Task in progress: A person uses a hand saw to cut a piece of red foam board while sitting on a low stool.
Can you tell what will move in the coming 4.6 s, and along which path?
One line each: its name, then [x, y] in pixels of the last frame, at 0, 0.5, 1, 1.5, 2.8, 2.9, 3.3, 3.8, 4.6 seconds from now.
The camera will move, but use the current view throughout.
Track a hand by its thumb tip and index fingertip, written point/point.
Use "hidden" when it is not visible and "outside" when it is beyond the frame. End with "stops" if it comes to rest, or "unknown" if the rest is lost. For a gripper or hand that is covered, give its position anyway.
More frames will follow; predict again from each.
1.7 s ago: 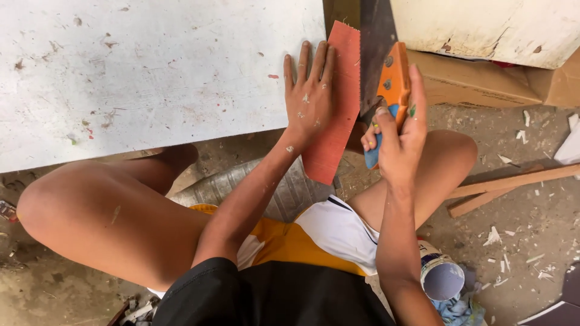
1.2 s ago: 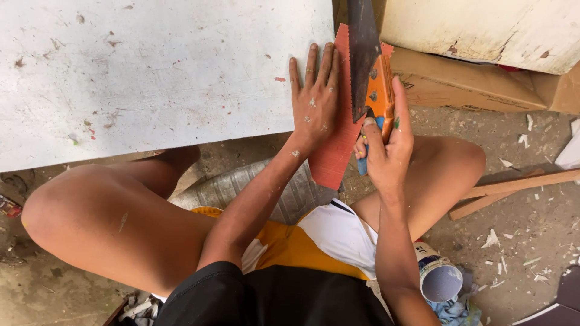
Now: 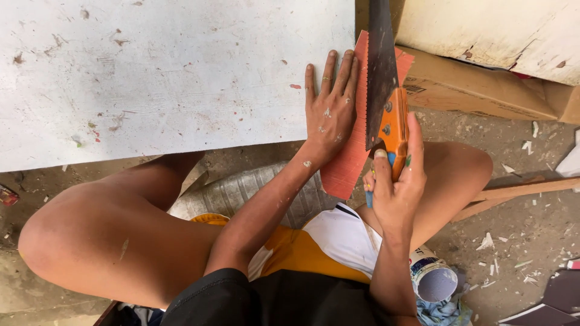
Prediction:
hand saw with orange and blue handle: [382, 83] [386, 77] [387, 56] [388, 86] [394, 147] [400, 139] [400, 29] [392, 32] [388, 93]
right hand: [384, 150]/[411, 115] [388, 143]/[417, 106] [386, 124]/[415, 88] [394, 152]/[427, 118] [405, 229]/[434, 186] [409, 209]/[440, 168] [420, 69]/[442, 21] [402, 79]/[433, 35] [390, 160]/[423, 126]

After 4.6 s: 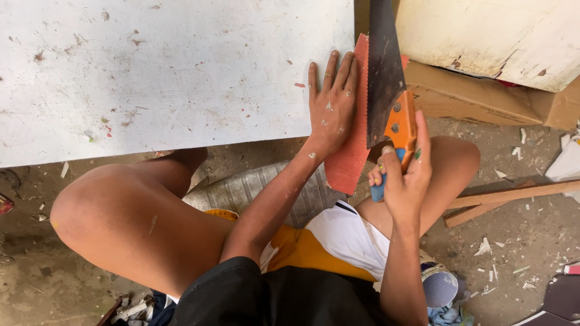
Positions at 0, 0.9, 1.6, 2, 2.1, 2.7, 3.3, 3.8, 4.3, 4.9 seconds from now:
hand saw with orange and blue handle: [386, 83] [394, 127] [395, 136] [397, 140] [400, 138] [403, 129] [407, 119] [397, 96] [393, 40] [392, 76]
red foam board: [361, 112] [362, 116] [363, 121] [362, 118] [362, 120] [363, 119] [362, 121] [357, 122] [362, 122] [353, 125]
left hand: [345, 82]/[354, 58] [342, 75]/[351, 87] [350, 60]/[351, 49] [353, 65]/[359, 51] [351, 65]/[359, 51] [346, 67]/[357, 52] [350, 68]/[360, 51] [350, 67]/[360, 53] [349, 68]/[360, 52] [345, 66]/[360, 49]
right hand: [389, 147]/[419, 113] [405, 206]/[436, 179] [406, 213]/[434, 186] [414, 223]/[441, 196] [417, 220]/[444, 190] [423, 214]/[449, 181] [426, 195]/[453, 161] [409, 165]/[439, 132] [407, 92]/[438, 52] [393, 146]/[428, 116]

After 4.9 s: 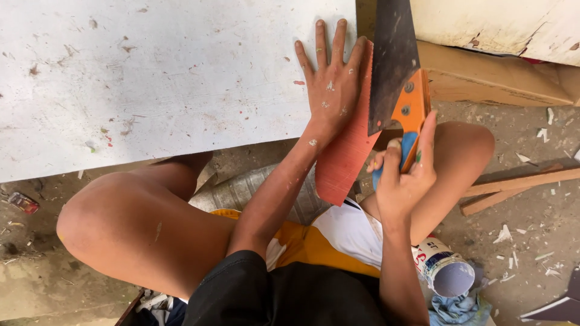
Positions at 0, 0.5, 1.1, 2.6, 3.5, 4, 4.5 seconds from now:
hand saw with orange and blue handle: [395, 71] [396, 109] [395, 113] [424, 57] [439, 93] [413, 75] [401, 70]
red foam board: [355, 121] [355, 123] [355, 122] [360, 111] [316, 37] hidden hidden
left hand: [345, 59]/[360, 39] [352, 59]/[362, 42] [352, 58]/[361, 41] [345, 51]/[353, 48] [352, 25]/outside unknown
right hand: [397, 145]/[435, 114] [398, 183]/[441, 156] [404, 188]/[443, 158] [421, 149]/[474, 126] [426, 169]/[460, 152] [400, 148]/[431, 130] [388, 141]/[414, 124]

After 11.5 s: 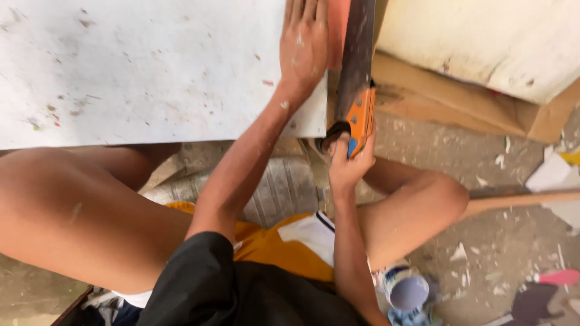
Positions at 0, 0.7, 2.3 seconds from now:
right hand: [348, 129]/[367, 112] [338, 131]/[354, 115] [339, 130]/[365, 111]

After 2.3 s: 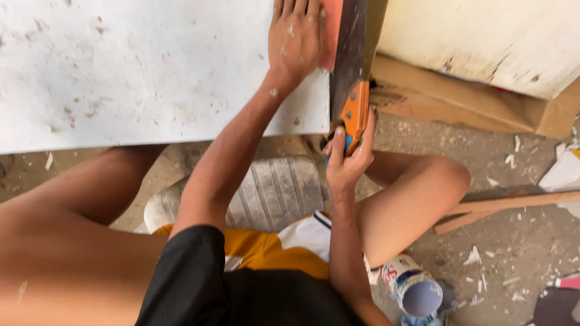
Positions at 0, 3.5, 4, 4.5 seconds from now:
left hand: [318, 11]/outside [315, 6]/outside [303, 14]/outside [306, 18]/[310, 20]
right hand: [341, 131]/[366, 112] [361, 130]/[381, 103] [353, 141]/[369, 112] [351, 133]/[376, 109]

